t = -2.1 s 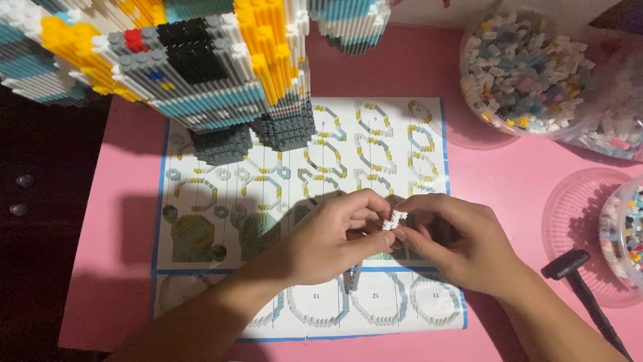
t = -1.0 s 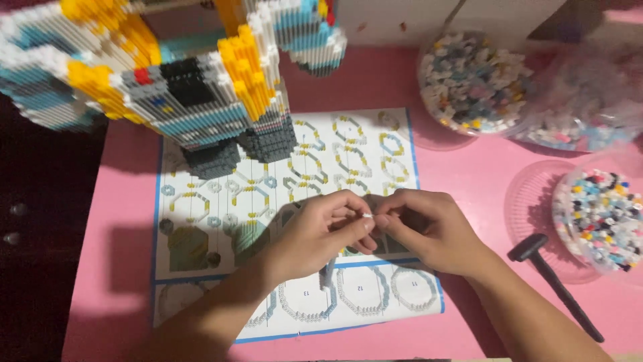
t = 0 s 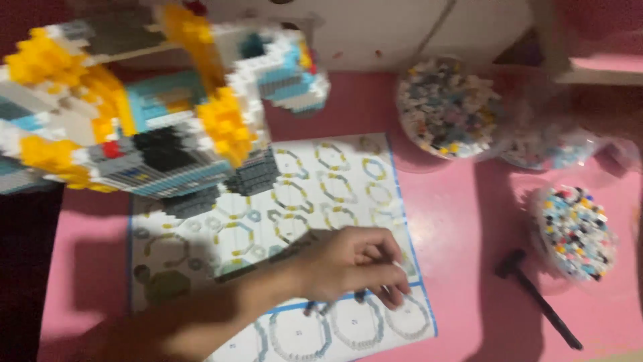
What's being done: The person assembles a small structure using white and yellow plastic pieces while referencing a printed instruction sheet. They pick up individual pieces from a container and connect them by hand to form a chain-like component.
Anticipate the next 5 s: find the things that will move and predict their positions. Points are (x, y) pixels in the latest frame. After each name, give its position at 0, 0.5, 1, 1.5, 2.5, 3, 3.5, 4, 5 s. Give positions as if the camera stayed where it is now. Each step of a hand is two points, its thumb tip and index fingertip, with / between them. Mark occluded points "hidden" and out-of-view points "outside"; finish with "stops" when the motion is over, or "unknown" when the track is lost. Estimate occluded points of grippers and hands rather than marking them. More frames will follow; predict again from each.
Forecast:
white, yellow and gray block chain: (372, 290) (355, 290) (354, 288) (341, 292) (391, 247) stops
left hand: (401, 275)/(395, 273) (397, 274)/(393, 277) (392, 264)/(394, 265) (392, 247)/(392, 250) (399, 259)/(397, 249) stops

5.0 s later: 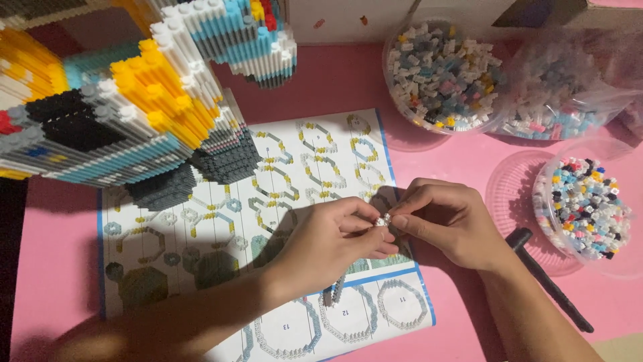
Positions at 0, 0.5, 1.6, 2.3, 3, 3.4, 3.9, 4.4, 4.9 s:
white, yellow and gray block chain: (379, 223) (379, 222) (378, 224) (378, 224) (380, 226) (373, 233) (371, 236) stops
small white block: (387, 217) (387, 216) (385, 218) (385, 219) (391, 223) (393, 227) (390, 231) stops
left hand: (389, 235)/(386, 225) (387, 236)/(385, 224) (387, 237)/(384, 226) (387, 236)/(385, 226) (388, 239)/(389, 230) (385, 241)/(386, 236) (383, 246)/(384, 241) (384, 247)/(381, 243) (384, 246)/(381, 246)
right hand: (396, 219)/(391, 215) (396, 220)/(392, 216) (391, 221)/(387, 216) (391, 223)/(388, 219) (394, 228)/(389, 218) (399, 235)/(391, 226) (397, 239)/(398, 236) stops

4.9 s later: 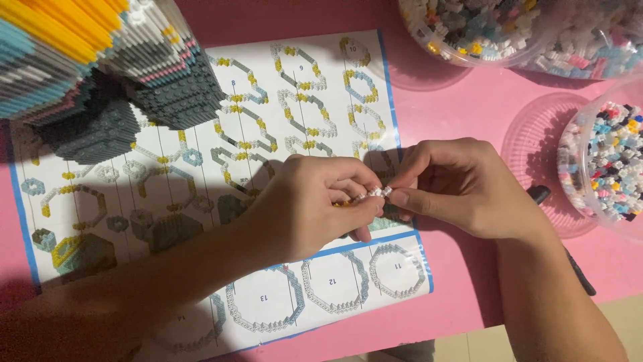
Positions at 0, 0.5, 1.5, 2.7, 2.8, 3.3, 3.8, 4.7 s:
white, yellow and gray block chain: (362, 198) (361, 197) (360, 190) (359, 192) (358, 193) (358, 194) (359, 198) (378, 209)
small white block: (387, 191) (385, 188) (385, 183) (388, 184) (389, 185) (386, 186) (386, 188) (390, 205)
right hand: (394, 200)/(399, 198) (392, 197)/(397, 197) (391, 188)/(393, 187) (394, 194)/(380, 189) (395, 194)/(381, 190) (389, 194)/(385, 197) (388, 198)/(383, 202) (395, 201)/(398, 216)

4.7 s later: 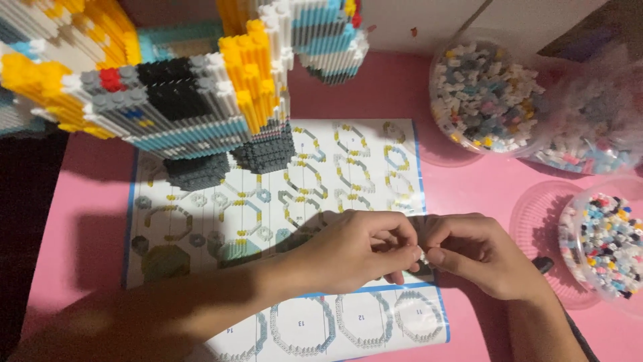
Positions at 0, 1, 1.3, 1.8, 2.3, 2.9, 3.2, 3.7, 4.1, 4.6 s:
white, yellow and gray block chain: (412, 257) (379, 279) (357, 290) (338, 289) (418, 247) (413, 242) (410, 248) stops
small white block: hidden hidden hidden hidden hidden (429, 237) (427, 248) stops
left hand: (417, 253)/(412, 261) (418, 261)/(409, 266) (417, 273)/(409, 279) (418, 267)/(408, 269) (419, 245)/(423, 238) (413, 250)/(416, 241) (410, 259)/(411, 254) stops
right hand: (427, 252)/(427, 266) (595, 230)/(587, 222) (583, 231)/(580, 219) (596, 249)/(610, 229) (430, 215)/(430, 208) (435, 240)/(430, 234) (430, 251)/(426, 247) stops

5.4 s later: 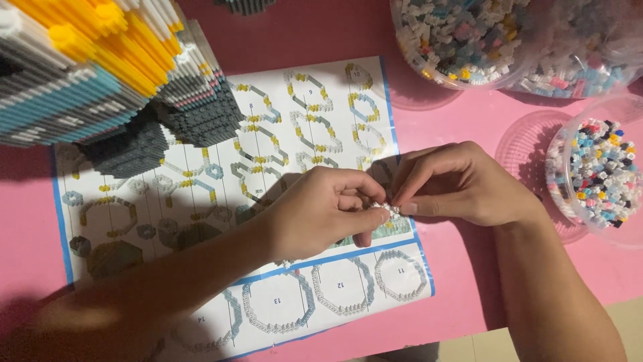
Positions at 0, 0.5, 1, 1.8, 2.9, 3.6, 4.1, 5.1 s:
white, yellow and gray block chain: (381, 207) (380, 208) (380, 208) (379, 210) (390, 217) (396, 202) (387, 196) (376, 201)
small white block: (396, 209) (395, 211) (393, 212) (394, 214) (404, 228) (403, 202) (394, 194) (400, 192)
left hand: (380, 217)/(385, 210) (380, 219)/(385, 212) (382, 220)/(385, 211) (388, 219)/(386, 218) (394, 226)/(393, 227) (396, 200)/(392, 199) (386, 194)/(395, 184) (386, 201)/(396, 189)
right hand: (401, 215)/(399, 211) (400, 217)/(397, 212) (395, 216)/(390, 211) (402, 217)/(395, 214) (411, 227)/(403, 220) (408, 212)/(402, 198) (409, 196)/(409, 188) (404, 203)/(404, 189)

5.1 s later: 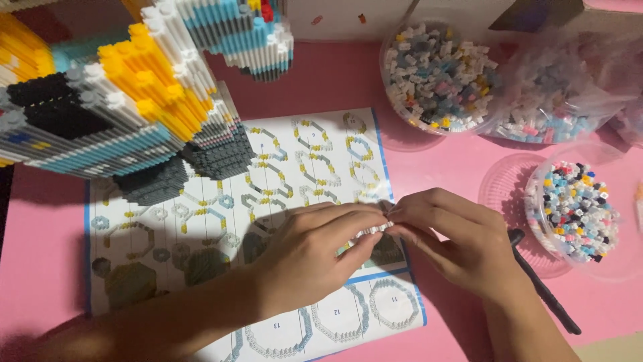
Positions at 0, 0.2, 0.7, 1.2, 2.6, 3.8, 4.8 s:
white, yellow and gray block chain: (368, 231) (363, 240) (369, 236) (343, 256) (322, 271) (325, 261) (339, 228)
left hand: (376, 232)/(385, 221) (381, 240)/(389, 231) (380, 241)/(380, 237) (374, 231)/(387, 236) (373, 242)/(370, 252) (370, 233)/(372, 243) (362, 196)/(362, 192)
right hand: (392, 234)/(392, 221) (395, 241)/(393, 228) (389, 233)/(396, 250) (396, 201)/(408, 227) (547, 206)/(546, 199) (550, 198)/(549, 192) (385, 213)/(384, 204)

